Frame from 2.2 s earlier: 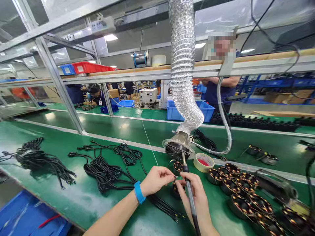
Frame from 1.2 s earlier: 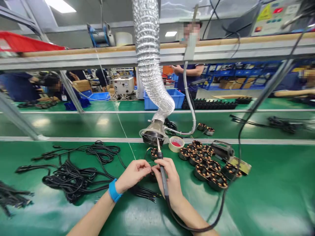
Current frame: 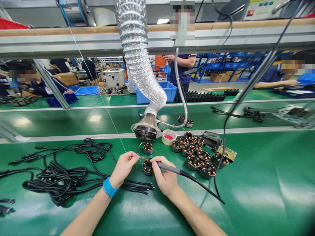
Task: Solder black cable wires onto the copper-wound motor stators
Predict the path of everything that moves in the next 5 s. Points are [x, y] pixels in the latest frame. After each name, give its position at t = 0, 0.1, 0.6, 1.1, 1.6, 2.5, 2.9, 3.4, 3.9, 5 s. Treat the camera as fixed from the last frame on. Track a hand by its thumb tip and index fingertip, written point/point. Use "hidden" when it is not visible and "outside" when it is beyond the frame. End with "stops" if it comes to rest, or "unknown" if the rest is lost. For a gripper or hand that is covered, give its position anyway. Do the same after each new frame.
gray soldering iron: [166, 167] [166, 167] [170, 165] [170, 165] [166, 167] [150, 164] [154, 163] [154, 160] [155, 163] [172, 167]
left hand: [141, 156]/[139, 161] [141, 156]/[139, 161] [141, 156]/[139, 160] [141, 157]/[140, 161] [141, 156]/[139, 161] [143, 158]/[140, 163] [142, 159]/[139, 164] [142, 159]/[139, 164] [145, 163]/[140, 167] [145, 160]/[139, 167]
right hand: [154, 161]/[151, 163] [154, 161]/[151, 163] [157, 159]/[153, 160] [157, 159]/[153, 160] [154, 159]/[150, 157] [146, 160]/[140, 153] [146, 163]/[143, 154] [148, 162]/[144, 151] [149, 162]/[146, 151] [160, 161]/[154, 166]

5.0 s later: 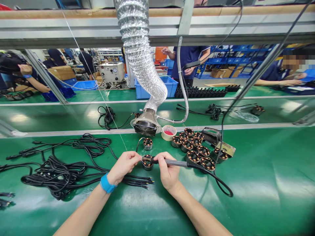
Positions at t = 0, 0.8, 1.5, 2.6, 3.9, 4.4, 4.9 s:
gray soldering iron: [172, 163] [175, 161] [175, 162] [175, 161] [149, 164] [150, 165] [154, 164]
right hand: [161, 156]/[154, 161] [163, 154]/[156, 159] [163, 154]/[157, 159] [163, 153]/[156, 157] [147, 159]/[139, 151] [147, 161]/[140, 153] [149, 159]/[144, 151]

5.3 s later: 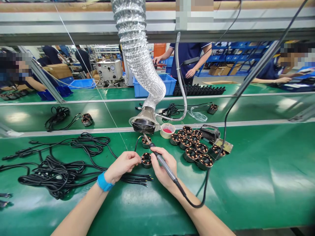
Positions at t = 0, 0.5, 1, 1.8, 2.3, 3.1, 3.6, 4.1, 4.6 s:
gray soldering iron: [163, 163] [157, 165] [154, 162] [169, 165] [173, 173] [175, 170] [173, 170] [175, 169] [176, 170]
right hand: [153, 154]/[151, 150] [150, 156]/[145, 152] [148, 159]/[144, 150] [160, 154]/[156, 155] [161, 161]/[154, 168] [164, 159]/[157, 164] [161, 159]/[155, 166] [163, 158]/[157, 164] [165, 158]/[158, 164]

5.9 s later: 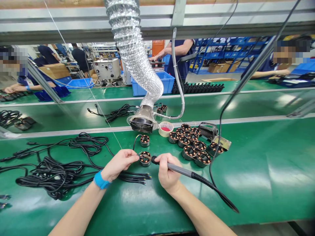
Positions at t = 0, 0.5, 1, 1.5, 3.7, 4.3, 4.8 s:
gray soldering iron: [174, 168] [173, 168] [171, 166] [150, 160] [173, 161] [175, 157] [174, 158]
copper-wound motor stator: [145, 159] [145, 159] [145, 159] [142, 159] [81, 108] stops
copper-wound motor stator: [145, 140] [145, 140] [145, 140] [145, 140] hidden [134, 103] [140, 109]
left hand: [143, 156]/[137, 160] [141, 152]/[137, 158] [141, 149]/[136, 157] [141, 152]/[138, 160] unknown
right hand: [163, 155]/[155, 161] [162, 156]/[155, 162] [161, 154]/[154, 158] [146, 157]/[140, 147] [167, 153]/[166, 144] stops

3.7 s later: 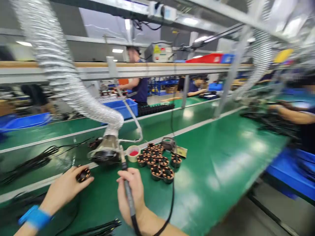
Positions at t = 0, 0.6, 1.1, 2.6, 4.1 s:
gray soldering iron: [128, 190] [128, 185] [128, 187] [112, 192] [117, 191]
copper-wound motor stator: hidden [87, 138] [95, 144] outside outside
bundled black cable: [32, 210] [32, 210] [32, 210] hidden outside
right hand: [123, 183]/[118, 174] [124, 179]/[119, 172] [125, 181]/[120, 173] [106, 188]/[102, 182] [113, 182]/[106, 177]

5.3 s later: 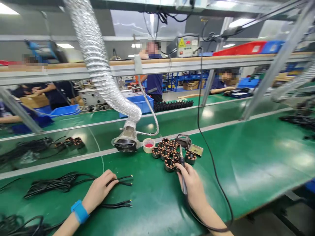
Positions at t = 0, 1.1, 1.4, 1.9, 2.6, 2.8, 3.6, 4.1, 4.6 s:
gray soldering iron: [183, 174] [142, 181] [136, 175] [140, 172] [140, 172] [141, 172] [140, 173] [139, 173] [138, 175]
copper-wound motor stator: [171, 165] [136, 177] [133, 173] [134, 171] [134, 172] [135, 172] [134, 170] [132, 170] [131, 171]
bundled black cable: [53, 184] [47, 184] [47, 185] [51, 183] stops
left hand: [117, 181]/[116, 183] [127, 176]/[123, 182] [124, 173]/[121, 182] [126, 166]/[127, 171] [127, 165]/[129, 170] [131, 170]/[131, 174] [129, 166]/[129, 169] [125, 166]/[124, 171] [127, 160]/[129, 165]
right hand: [180, 172]/[175, 164] [142, 182]/[132, 179] [138, 177]/[128, 175] [134, 172]/[131, 167] [134, 175]/[131, 168] [135, 176]/[132, 168] [133, 172]/[131, 167] [132, 172]/[131, 166] [131, 174]/[129, 169]

